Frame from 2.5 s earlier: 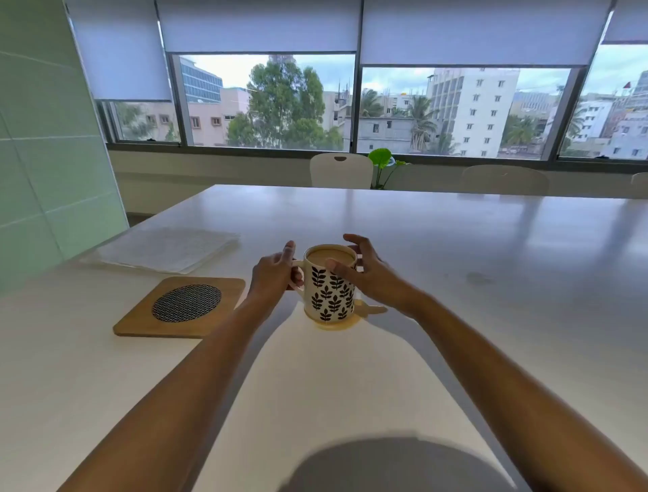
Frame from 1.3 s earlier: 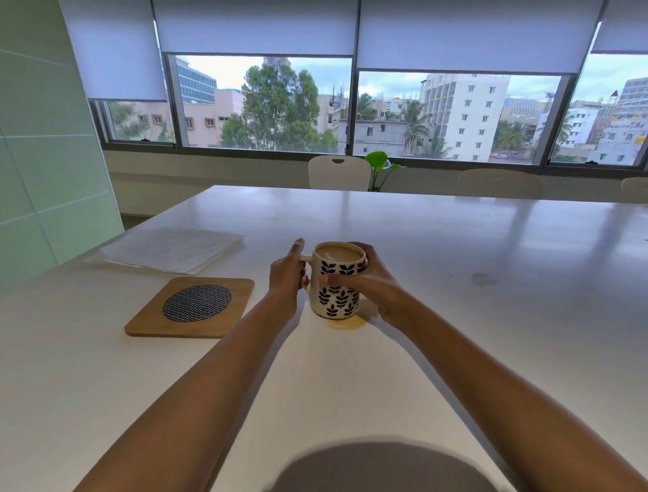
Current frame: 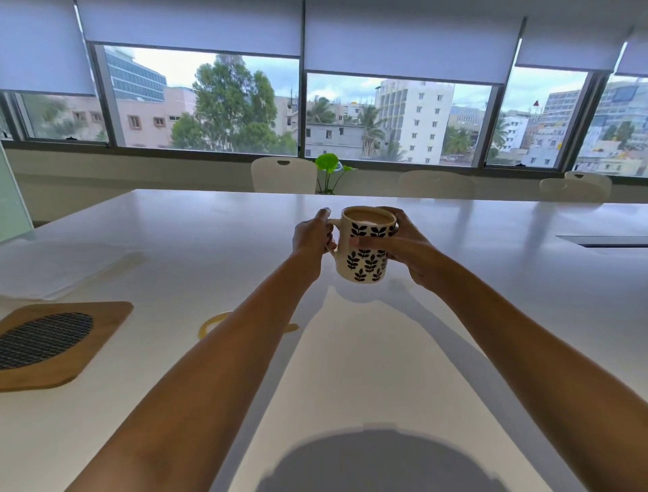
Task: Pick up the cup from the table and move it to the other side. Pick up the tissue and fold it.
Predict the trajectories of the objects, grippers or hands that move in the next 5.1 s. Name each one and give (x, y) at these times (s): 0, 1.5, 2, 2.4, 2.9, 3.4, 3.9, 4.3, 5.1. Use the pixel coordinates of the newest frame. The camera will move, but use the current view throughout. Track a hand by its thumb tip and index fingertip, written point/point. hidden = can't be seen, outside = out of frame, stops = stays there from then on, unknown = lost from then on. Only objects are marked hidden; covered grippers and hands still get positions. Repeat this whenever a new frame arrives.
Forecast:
cream mug with black leaf pattern: (363, 244) (392, 274) stops
left hand: (327, 212)/(334, 231) (355, 247)/(364, 263) (348, 241)/(360, 257) (304, 226)/(309, 228) (83, 213)/(96, 218) outside outside outside outside
right hand: (352, 245)/(368, 213) (382, 277)/(394, 246) (382, 278)/(392, 249) (379, 215)/(400, 190) (172, 219)/(175, 223) outside/(14, 264) outside/(2, 276) outside/(5, 277) outside

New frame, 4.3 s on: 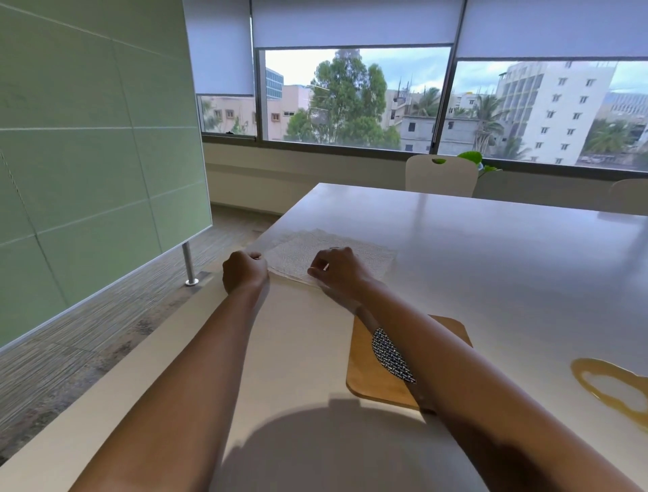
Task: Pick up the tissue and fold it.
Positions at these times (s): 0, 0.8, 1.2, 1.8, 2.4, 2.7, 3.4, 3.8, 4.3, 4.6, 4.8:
white paper tissue: (326, 256) (333, 264) (331, 265) (340, 245) (320, 260) (342, 251) (398, 245) (463, 266) (560, 307) (601, 329) (616, 333)
left hand: (255, 259)/(256, 255) (263, 257)/(270, 249) (263, 256)/(267, 250) (252, 246)/(249, 241) (300, 246)/(305, 252) (316, 221)/(323, 218) (355, 231)/(341, 193) (438, 214)/(421, 226) (573, 239)/(534, 247) outside/(579, 253) outside
right hand: (310, 268)/(315, 269) (287, 243)/(286, 244) (267, 257)/(271, 253) (337, 194)/(335, 176) (303, 286)/(288, 271) (378, 236)/(384, 224) (475, 245)/(475, 236) (575, 273)/(565, 264) outside outside outside

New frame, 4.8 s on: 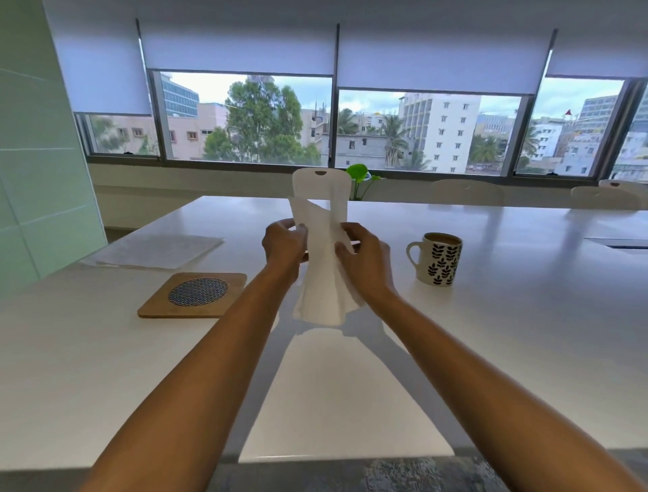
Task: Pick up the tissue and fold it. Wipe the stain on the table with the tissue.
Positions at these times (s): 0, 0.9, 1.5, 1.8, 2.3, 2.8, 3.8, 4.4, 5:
white paper tissue: (323, 263) (328, 253) (384, 251) (370, 294) (353, 286) (324, 287) (367, 270) (352, 260) (328, 267)
left hand: (306, 224)/(297, 219) (303, 223)/(305, 224) (282, 250)/(285, 249) (273, 271)/(273, 273) (274, 276)/(274, 278) (276, 269)/(273, 273) (268, 267)/(268, 270) (321, 243)/(340, 276) (316, 273)/(317, 259)
right hand: (338, 236)/(338, 222) (345, 216)/(320, 227) (396, 227)/(383, 199) (368, 283)/(365, 267) (346, 280)/(348, 265) (305, 287)/(287, 284) (381, 275)/(371, 259) (365, 256)/(358, 252) (342, 269)/(337, 250)

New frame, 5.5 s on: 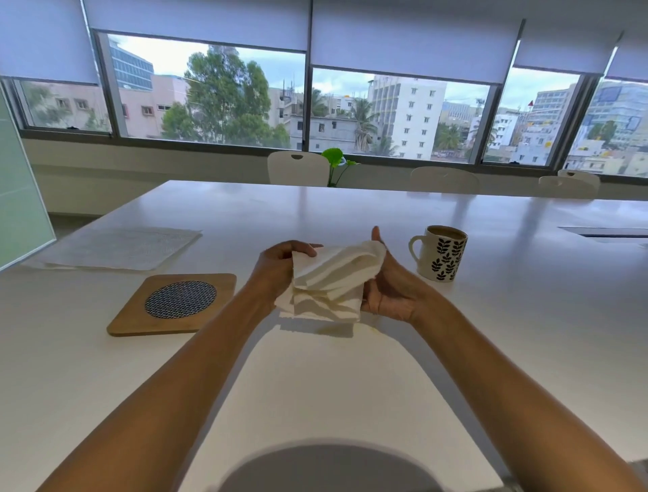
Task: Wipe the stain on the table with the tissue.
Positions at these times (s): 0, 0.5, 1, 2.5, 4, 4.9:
white paper tissue: (332, 281) (392, 242) (377, 286) (301, 342) (376, 321) (357, 288)
left hand: (308, 269)/(317, 262) (292, 266)/(297, 259) (275, 280)/(275, 272) (272, 280)/(276, 277) (271, 291)/(266, 285) (278, 279)/(266, 289)
right hand: (366, 233)/(327, 264) (405, 243)/(395, 231) (361, 287)/(379, 282) (293, 350)/(273, 330) (370, 290)/(370, 265) (336, 290)/(337, 274)

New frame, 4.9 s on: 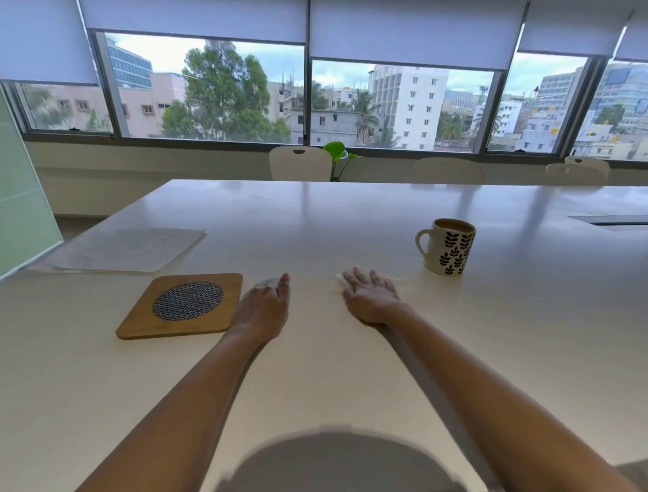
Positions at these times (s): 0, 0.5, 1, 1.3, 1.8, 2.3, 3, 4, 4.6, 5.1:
white paper tissue: (364, 284) (322, 277) (311, 272) (376, 269) (404, 292) (317, 366) (317, 320) (362, 264) (398, 288) (345, 323)
left hand: (285, 278)/(273, 288) (284, 276)/(281, 271) (283, 281)/(275, 275) (283, 280)/(277, 273) (284, 289)/(280, 284) (280, 281)/(279, 283) (287, 274)/(279, 279) (289, 285)/(276, 276) (288, 287)/(277, 277) (288, 269)/(290, 272)
right hand: (343, 286)/(344, 271) (293, 281)/(291, 267) (288, 273)/(287, 260) (360, 268)/(361, 257) (395, 293)/(395, 277) (291, 388)/(264, 358) (300, 337)/(281, 316) (347, 263)/(351, 252) (378, 287)/(381, 271) (341, 299)/(320, 308)

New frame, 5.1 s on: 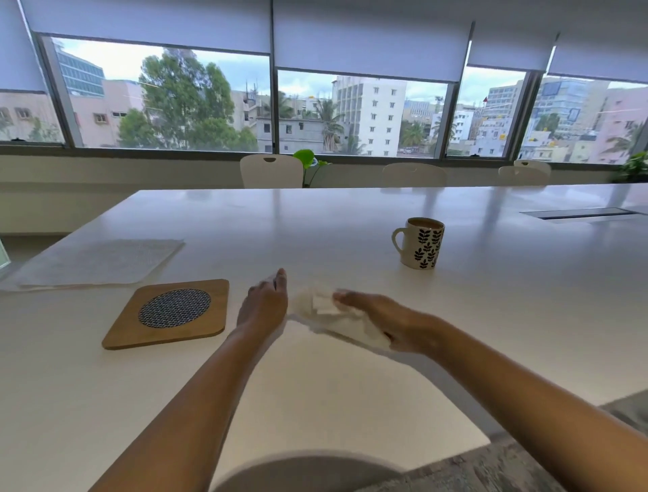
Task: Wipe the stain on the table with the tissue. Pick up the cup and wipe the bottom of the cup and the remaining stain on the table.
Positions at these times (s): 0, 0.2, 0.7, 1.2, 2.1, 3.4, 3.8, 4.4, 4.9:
cream mug with black leaf pattern: (421, 242) (421, 242) (421, 242) (421, 242) (430, 244) (444, 212) (444, 207) (434, 202) (437, 201)
white paper tissue: (338, 317) (362, 278) (377, 260) (422, 242) (469, 241) (448, 262) (443, 257) (429, 254) (417, 248)
left hand: (278, 270)/(279, 274) (316, 251)/(335, 269) (362, 254)/(360, 242) (393, 235)/(410, 231) (451, 237)/(414, 217) (459, 209)/(433, 202) (459, 201)/(431, 201) (451, 197)/(424, 196) (455, 194)/(425, 193)
right hand: (333, 295)/(314, 305) (379, 259)/(360, 262) (383, 255)/(378, 244) (432, 207)/(419, 225) (467, 231)/(457, 227) (443, 247)/(436, 247) (438, 235)/(433, 234) (429, 237)/(423, 235) (411, 232)/(414, 226)

